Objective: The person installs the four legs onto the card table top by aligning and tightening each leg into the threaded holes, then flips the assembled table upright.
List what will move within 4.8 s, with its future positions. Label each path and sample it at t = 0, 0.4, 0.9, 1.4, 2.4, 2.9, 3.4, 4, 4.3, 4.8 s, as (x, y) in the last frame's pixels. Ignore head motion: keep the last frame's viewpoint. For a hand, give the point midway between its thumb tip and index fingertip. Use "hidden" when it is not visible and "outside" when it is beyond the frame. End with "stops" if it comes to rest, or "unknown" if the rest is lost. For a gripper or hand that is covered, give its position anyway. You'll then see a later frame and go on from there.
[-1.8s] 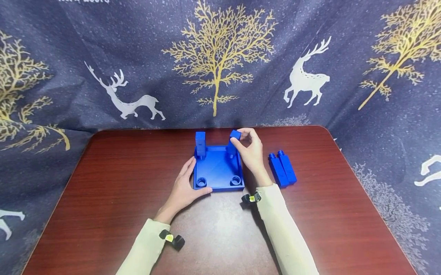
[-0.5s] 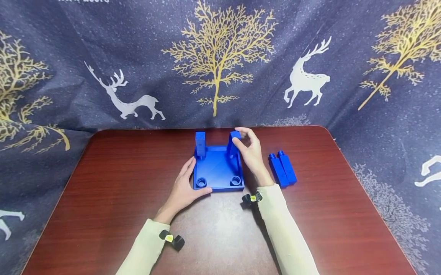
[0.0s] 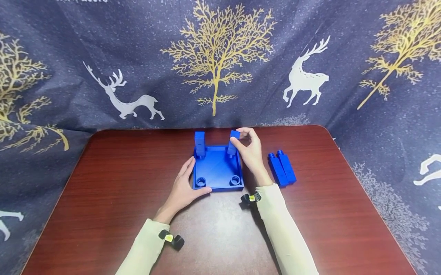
right hand: (234, 134) (238, 130) (235, 132) (234, 133) (234, 135) (234, 135) (239, 131) (277, 146) (293, 155) (285, 163)

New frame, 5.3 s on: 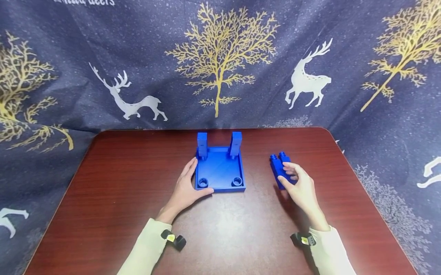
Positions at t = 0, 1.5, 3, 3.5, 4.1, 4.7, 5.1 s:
blue square table leg: (279, 172) (271, 168) (269, 168) (272, 166) (266, 163) (239, 159) (220, 159)
right hand: (281, 170) (271, 170) (277, 171) (280, 164) (269, 158) (238, 151) (217, 150)

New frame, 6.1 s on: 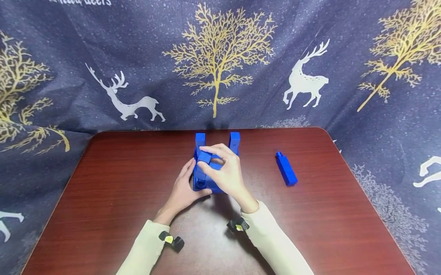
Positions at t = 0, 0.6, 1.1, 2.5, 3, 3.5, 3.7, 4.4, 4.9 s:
blue square table leg: (203, 167) (202, 170) (201, 173) (201, 174) (202, 174) (201, 174) (203, 174) (203, 178) (201, 175)
right hand: (198, 155) (197, 160) (196, 163) (196, 163) (196, 167) (196, 166) (198, 162) (199, 173) (195, 167)

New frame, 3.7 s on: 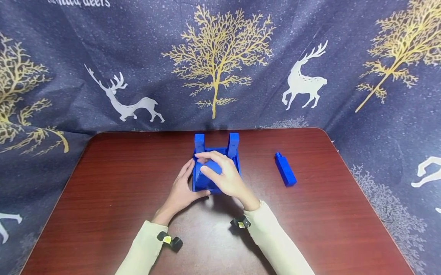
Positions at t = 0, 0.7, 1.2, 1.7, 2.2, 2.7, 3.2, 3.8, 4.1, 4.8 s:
right hand: (197, 163) (198, 174) (194, 168) (194, 169) (192, 169) (198, 167) (197, 168) (198, 170) (196, 167) (197, 166)

